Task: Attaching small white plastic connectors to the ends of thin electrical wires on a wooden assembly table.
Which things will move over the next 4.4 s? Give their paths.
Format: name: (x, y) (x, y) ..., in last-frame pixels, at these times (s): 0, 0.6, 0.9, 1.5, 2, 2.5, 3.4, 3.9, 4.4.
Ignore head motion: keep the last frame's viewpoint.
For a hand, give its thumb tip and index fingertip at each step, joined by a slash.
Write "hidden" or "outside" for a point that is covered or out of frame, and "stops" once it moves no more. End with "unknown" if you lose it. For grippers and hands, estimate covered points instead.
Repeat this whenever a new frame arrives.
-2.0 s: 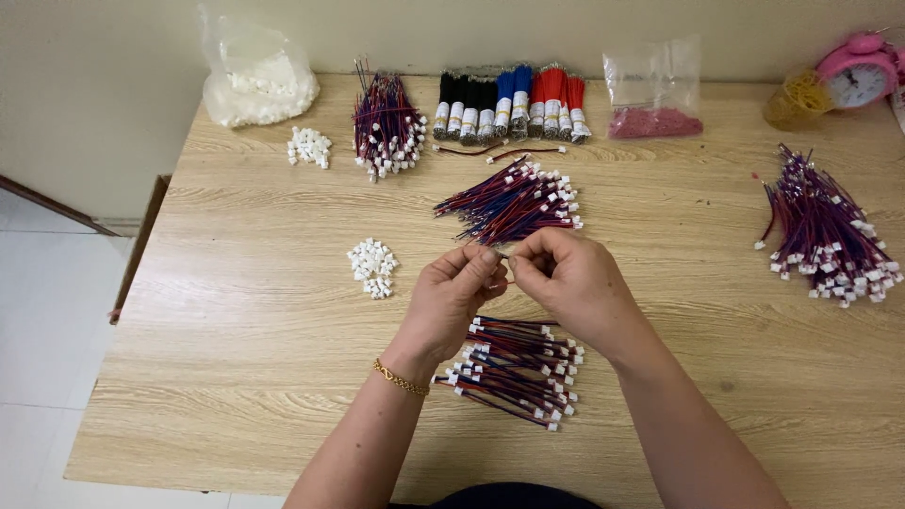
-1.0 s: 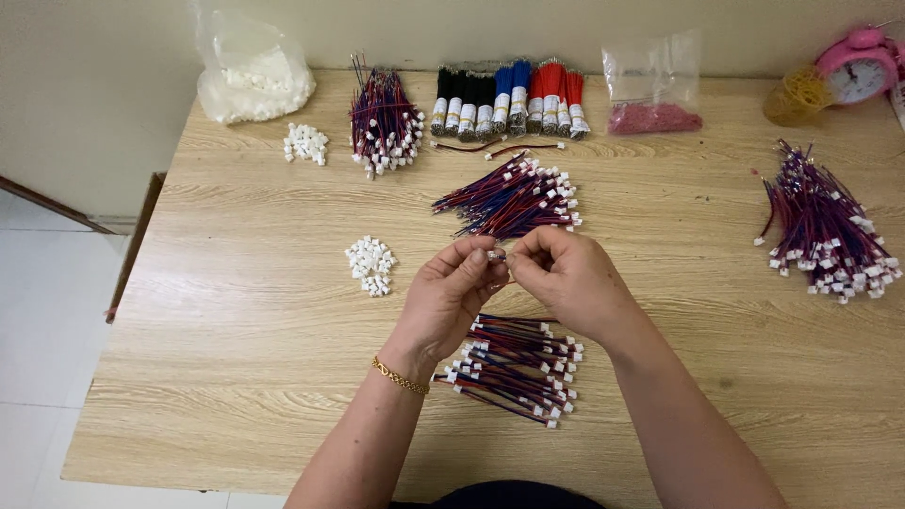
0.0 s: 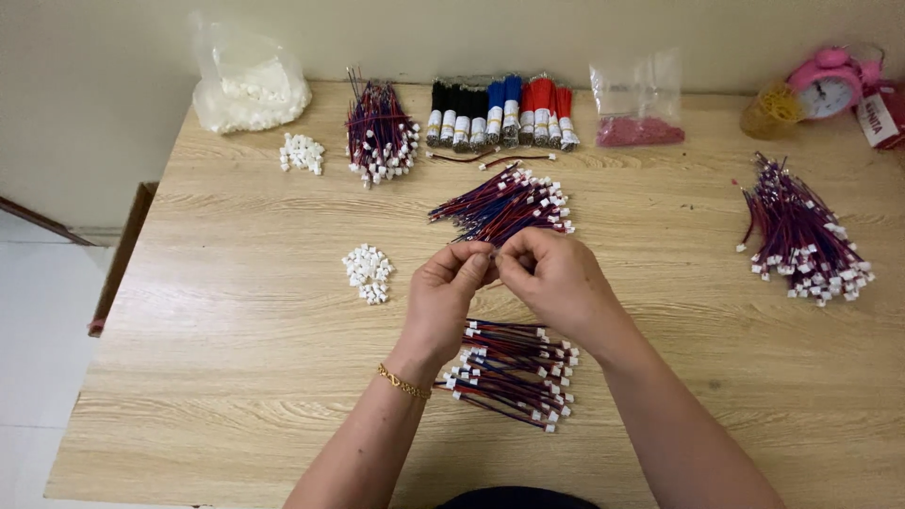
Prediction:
red and blue wire set with white plug: (515, 269) (524, 266) (517, 270) (451, 250) (473, 262) (523, 258) (514, 316) stops
small white plastic connector: (491, 256) (494, 257) (486, 261) (426, 240) (447, 249) (490, 254) (473, 314) stops
left hand: (483, 255)/(489, 246) (481, 253)/(488, 247) (473, 257)/(481, 249) (415, 237)/(427, 229) (440, 245)/(448, 234) (481, 248)/(488, 237) (472, 300)/(474, 297) (477, 297)/(482, 287) (524, 203)/(523, 173)
right hand: (498, 264)/(502, 266) (507, 267)/(512, 267) (502, 271)/(505, 276) (430, 246)/(435, 258) (452, 257)/(457, 273) (505, 253)/(504, 252) (520, 175)/(519, 180) (528, 183)/(530, 187) (551, 179)/(546, 171)

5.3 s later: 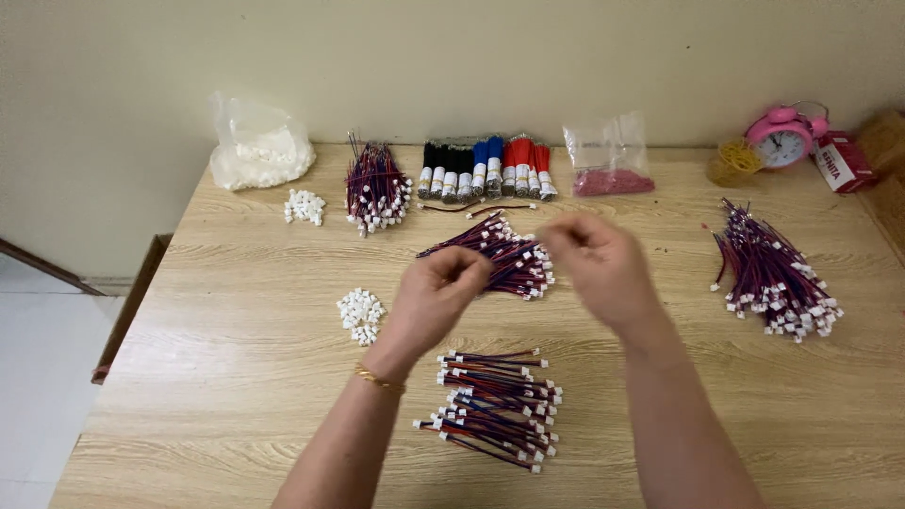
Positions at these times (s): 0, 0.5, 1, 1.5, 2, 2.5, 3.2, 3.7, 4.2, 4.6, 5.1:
red and blue wire set with white plug: (502, 253) (481, 275) (480, 273) (484, 279) (480, 304) (496, 303) (491, 310) stops
small white plastic connector: hidden hidden hidden hidden hidden hidden (438, 301) (464, 303) (464, 305) (468, 305) (471, 300)
left hand: (486, 274)/(493, 276) (465, 282)/(472, 283) (460, 276)/(467, 277) (465, 280)/(470, 282) (457, 308)/(459, 308) (383, 319)/(380, 314) (433, 297)/(432, 290) (453, 293)/(470, 293) stops
right hand: (543, 239)/(539, 241) (492, 266)/(492, 257) (485, 274)/(487, 280) (486, 276)/(487, 287) (476, 301)/(478, 302) (485, 297)/(486, 303) (479, 305)/(480, 308) (479, 309)/(483, 315) stops

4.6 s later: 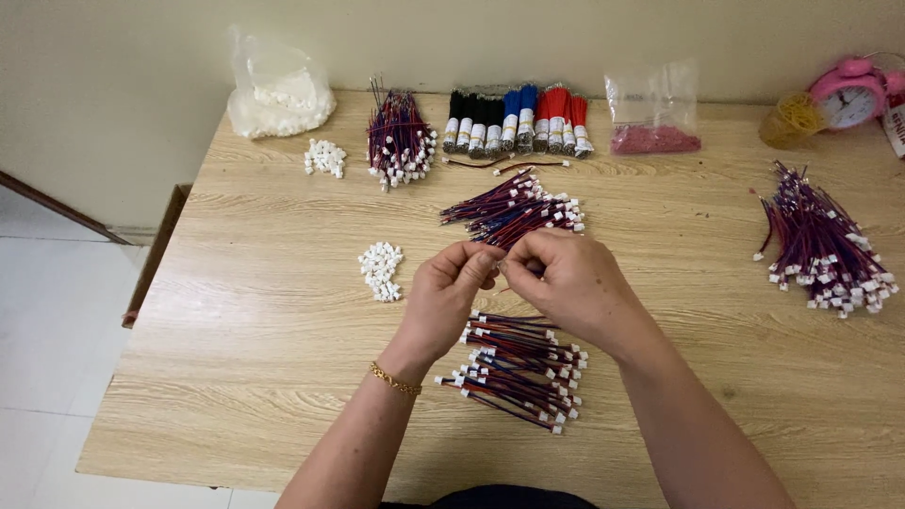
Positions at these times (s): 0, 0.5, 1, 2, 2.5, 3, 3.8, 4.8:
red and blue wire set with white plug: (520, 271) (519, 274) (524, 266) (526, 253) (527, 258) (523, 286) (525, 317) (525, 317)
small white plastic connector: (496, 263) (499, 259) (497, 257) (499, 248) (502, 253) (496, 279) (488, 313) (485, 317)
red and blue wire set with white plug: hidden hidden hidden hidden hidden hidden (491, 194) (538, 217)
left hand: (487, 252)/(499, 252) (489, 249)/(500, 251) (485, 242)/(500, 244) (488, 236)/(504, 238) (495, 241)/(507, 240) (490, 271)/(499, 272) (491, 303)/(490, 300) (521, 235)/(532, 234)
right hand: (506, 269)/(513, 275) (506, 266)/(508, 275) (508, 267)/(508, 266) (519, 250)/(523, 258) (513, 249)/(520, 259) (505, 287)/(514, 285) (504, 198)/(510, 191) (576, 219)/(581, 195)

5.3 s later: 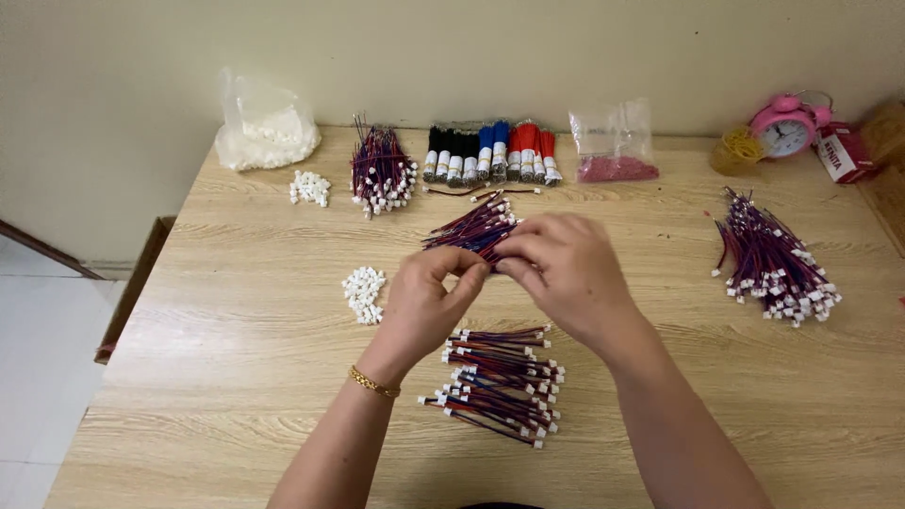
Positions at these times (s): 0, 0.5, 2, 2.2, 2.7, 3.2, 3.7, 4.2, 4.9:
red and blue wire set with white plug: (493, 267) (497, 261) (481, 276) (482, 279) (485, 284) (490, 288) stops
left hand: (484, 268)/(489, 268) (465, 261)/(473, 257) (385, 277)/(380, 272) (382, 279)/(379, 276) (387, 280)/(388, 281) (454, 280)/(464, 275) (464, 282)/(467, 283) (467, 280)/(470, 282) (465, 273)/(470, 276)
right hand: (502, 260)/(502, 253) (502, 268)/(502, 270) (473, 275)/(471, 276) (475, 275)/(473, 275) (476, 286)/(473, 285) (476, 287)/(480, 288) (479, 288)/(482, 290) (484, 285)/(486, 285) (484, 274)/(481, 279)

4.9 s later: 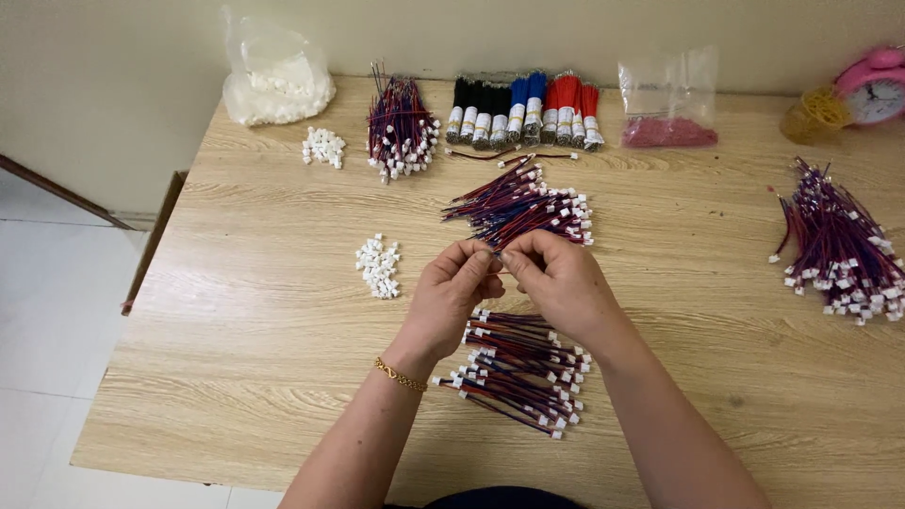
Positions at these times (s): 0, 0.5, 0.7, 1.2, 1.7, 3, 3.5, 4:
left hand: (487, 252)/(492, 255) (487, 253)/(492, 256) (485, 254)/(491, 256) (472, 246)/(479, 240) (474, 249)/(484, 247) (487, 259)/(497, 250) (495, 258)/(504, 252) (496, 259)/(505, 255)
right hand: (508, 256)/(504, 260) (506, 260)/(507, 261) (506, 262)/(503, 264) (507, 262)/(509, 267) (513, 268)/(512, 272) stops

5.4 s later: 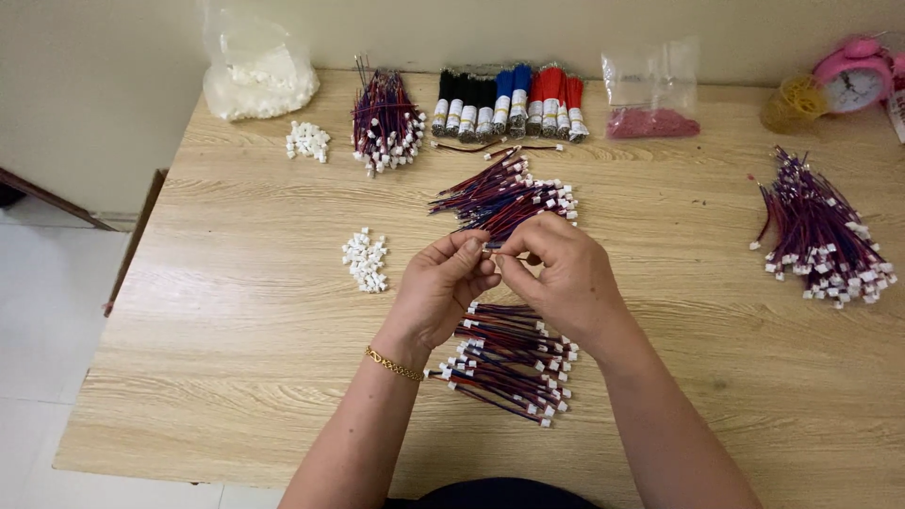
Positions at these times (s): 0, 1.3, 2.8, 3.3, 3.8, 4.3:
red and blue wire set with white plug: (515, 254) (515, 291) (524, 303) stops
small white plastic connector: (485, 247) (480, 286) (484, 294) stops
left hand: (474, 242)/(485, 237) (483, 287)/(486, 284) (515, 228)/(524, 204) (513, 232)/(520, 229) (487, 224)/(492, 221) (491, 232)/(499, 235)
right hand: (499, 256)/(503, 262) (522, 271)/(519, 265) (531, 229)/(521, 199) (533, 235)/(523, 209) (564, 217)/(565, 186) (549, 218)/(550, 190)

